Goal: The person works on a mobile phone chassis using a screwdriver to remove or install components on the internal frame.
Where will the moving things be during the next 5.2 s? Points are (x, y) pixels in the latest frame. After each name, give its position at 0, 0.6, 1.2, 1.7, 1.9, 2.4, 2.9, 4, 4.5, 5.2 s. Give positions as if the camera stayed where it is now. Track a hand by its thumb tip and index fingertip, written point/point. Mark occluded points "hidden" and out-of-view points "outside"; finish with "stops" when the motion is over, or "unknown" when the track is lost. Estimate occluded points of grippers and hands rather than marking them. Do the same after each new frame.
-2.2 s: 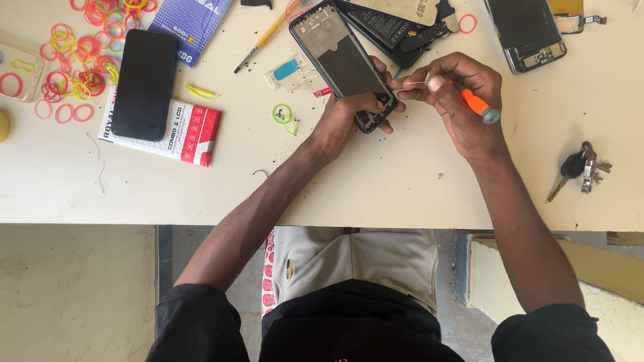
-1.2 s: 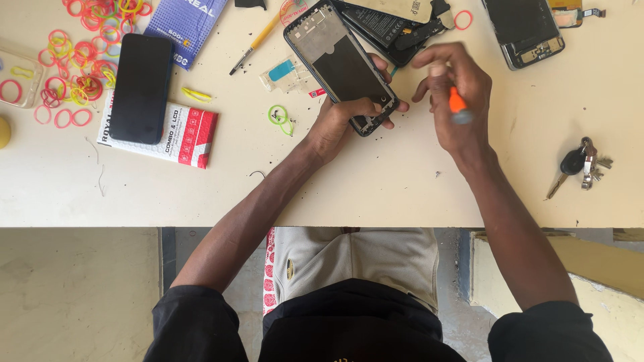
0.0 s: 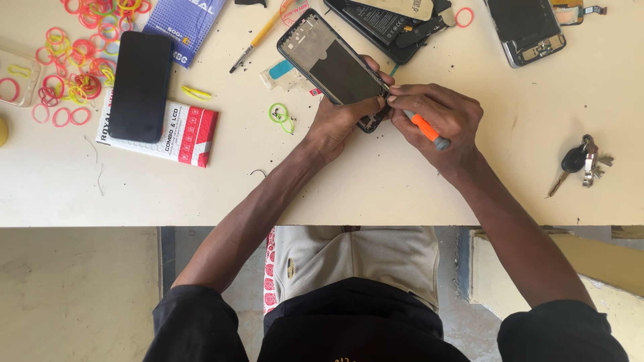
black and silver phone chassis: (333, 69) (336, 69) (336, 69) (344, 74) (347, 75) (356, 74) (354, 77) (359, 84) (340, 80) (333, 80)
orange and grey screwdriver: (420, 123) (425, 119) (416, 127) (418, 123) (444, 107) (438, 97) (429, 97) (441, 102) (445, 106) (418, 128)
left hand: (381, 104)/(377, 68) (381, 108)/(380, 72) (383, 108)/(380, 72) (386, 114)/(388, 78) (389, 112)/(389, 73) (392, 120)/(396, 54) (389, 121)/(397, 60) (402, 127)/(405, 81) (388, 115)/(382, 72) (381, 112)/(376, 76)
right hand: (397, 103)/(396, 97) (400, 105)/(400, 97) (394, 107)/(392, 101) (395, 101)/(395, 95) (409, 84)/(416, 78) (403, 80)/(403, 75) (396, 99)/(395, 87) (454, 66)/(431, 74) (412, 97)/(420, 91) (395, 115)/(397, 111)

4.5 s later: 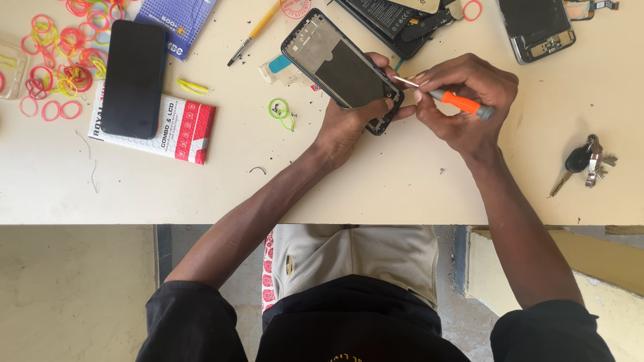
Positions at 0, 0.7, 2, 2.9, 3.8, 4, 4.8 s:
black and silver phone chassis: (342, 71) (335, 71) (348, 67) (362, 68) (356, 71) (353, 71) (342, 68)
orange and grey screwdriver: (452, 100) (423, 122) (435, 102) (419, 118) (473, 93) (477, 89) (449, 110)
left hand: (392, 109)/(386, 63) (385, 105)/(379, 68) (388, 112)/(393, 52) (378, 69)/(392, 73) (368, 64)/(388, 42) (372, 74)/(385, 42) (377, 82)/(371, 48)
right hand: (418, 89)/(426, 84) (399, 108)/(401, 104) (404, 83)/(400, 75) (402, 102)/(405, 93) (469, 68)/(443, 85) (480, 59)/(446, 67) (409, 91)/(421, 89)

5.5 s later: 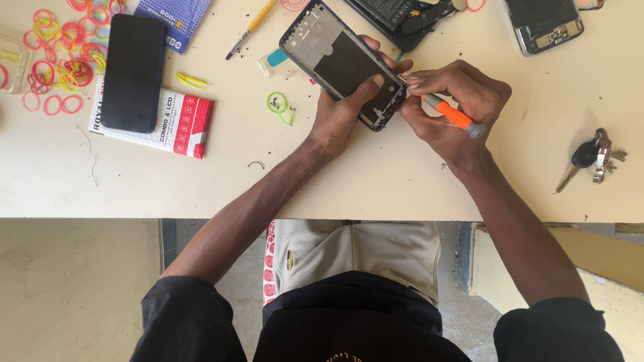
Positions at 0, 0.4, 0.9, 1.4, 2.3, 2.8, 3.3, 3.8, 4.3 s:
black and silver phone chassis: (343, 63) (342, 63) (344, 64) (343, 65) (346, 68) (353, 64) (368, 65) stops
orange and grey screwdriver: (447, 111) (444, 111) (442, 109) (434, 110) (438, 114) (460, 95) (430, 115) (426, 106) (435, 98)
left hand: (382, 79)/(377, 44) (380, 81)/(374, 44) (384, 83)/(379, 47) (384, 87)/(380, 52) (386, 91)/(384, 55) (386, 91)/(390, 49) (390, 99)/(402, 52) stops
right hand: (410, 90)/(423, 89) (406, 89)/(419, 88) (409, 87)/(415, 83) (407, 87)/(410, 85) (407, 88)/(411, 88) (433, 59)/(419, 65) (411, 81)/(410, 78) (405, 92)/(410, 84) (412, 88)/(415, 86)

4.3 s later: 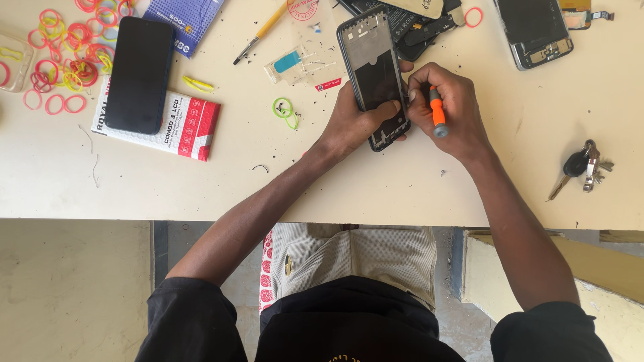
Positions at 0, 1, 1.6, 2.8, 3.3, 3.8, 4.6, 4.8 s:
black and silver phone chassis: (373, 77) (368, 76) (362, 75) (372, 75) (396, 74) (398, 72) (393, 73) (392, 73)
orange and grey screwdriver: (437, 109) (445, 111) (445, 113) (435, 118) (422, 123) (424, 117) (430, 116) (429, 116)
left hand: (398, 107)/(406, 66) (395, 103)/(400, 69) (387, 102)/(394, 66) (400, 110)/(402, 67) (424, 113)/(409, 64) (403, 100)/(409, 87) (401, 101)/(405, 68) (397, 103)/(404, 70)
right hand: (415, 98)/(417, 96) (417, 89)/(422, 91) (415, 92)/(418, 95) (402, 95)/(402, 84) (401, 114)/(410, 95) (402, 111)/(412, 95) (410, 99)/(414, 100) (411, 98)/(414, 100)

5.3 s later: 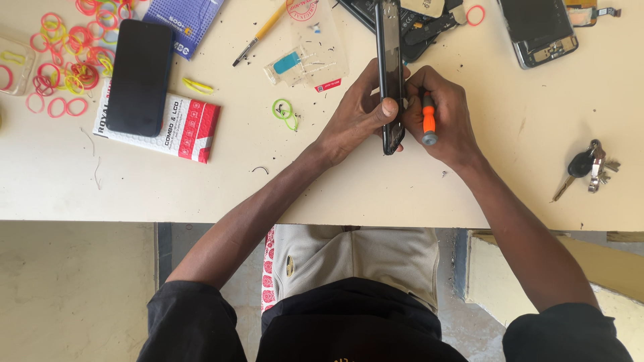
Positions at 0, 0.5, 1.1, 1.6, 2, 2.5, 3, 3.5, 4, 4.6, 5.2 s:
black and silver phone chassis: (389, 70) (390, 68) (368, 58) (357, 62) (403, 128) (397, 121) (390, 113) (393, 110) (392, 112) (388, 112) (386, 112)
orange and grey screwdriver: (429, 115) (430, 114) (476, 106) (475, 104) (502, 94) (494, 93) (475, 81) (435, 82) (429, 72) stops
left hand: (385, 108)/(404, 73) (390, 106)/(400, 68) (346, 52)/(400, 45) (380, 124)/(380, 34) (307, 55)/(430, 61) (380, 69)/(427, 56) (366, 61)/(408, 42) (369, 63)/(403, 44) (372, 66)/(407, 54) (369, 67)/(404, 74) (370, 67)/(409, 77)
right hand: (412, 102)/(414, 101) (414, 101)/(413, 100) (448, 81)/(448, 108) (426, 82)/(414, 77) (446, 74)/(448, 76) (467, 82)/(463, 46) (455, 70)/(443, 63) (427, 81)/(422, 53) (411, 76)/(408, 60) stops

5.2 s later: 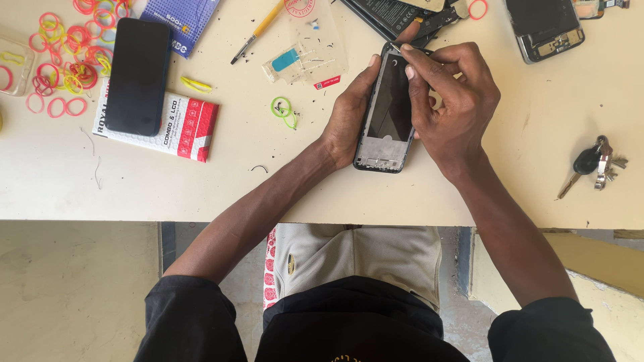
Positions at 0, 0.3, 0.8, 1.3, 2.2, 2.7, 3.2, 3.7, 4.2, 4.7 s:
orange and grey screwdriver: (431, 63) (434, 85) (441, 91) (440, 88) (433, 103) (429, 110) (431, 104) (432, 104) (426, 110) (420, 114)
left hand: (371, 60)/(413, 70) (366, 58)/(407, 70) (367, 61)/(405, 76) (364, 62)/(402, 74) (363, 65)/(402, 75) (365, 65)/(400, 78) (362, 64)/(398, 77) (362, 65)/(401, 73) (359, 61)/(399, 72) (357, 60)/(396, 71)
right hand: (414, 70)/(408, 53) (406, 84)/(395, 67) (408, 84)/(395, 70) (409, 85)/(395, 71) (401, 98)/(388, 91) (397, 102)/(383, 97) (400, 99)/(387, 89) (400, 100)/(384, 87) (395, 105)/(380, 99) (386, 113)/(372, 104)

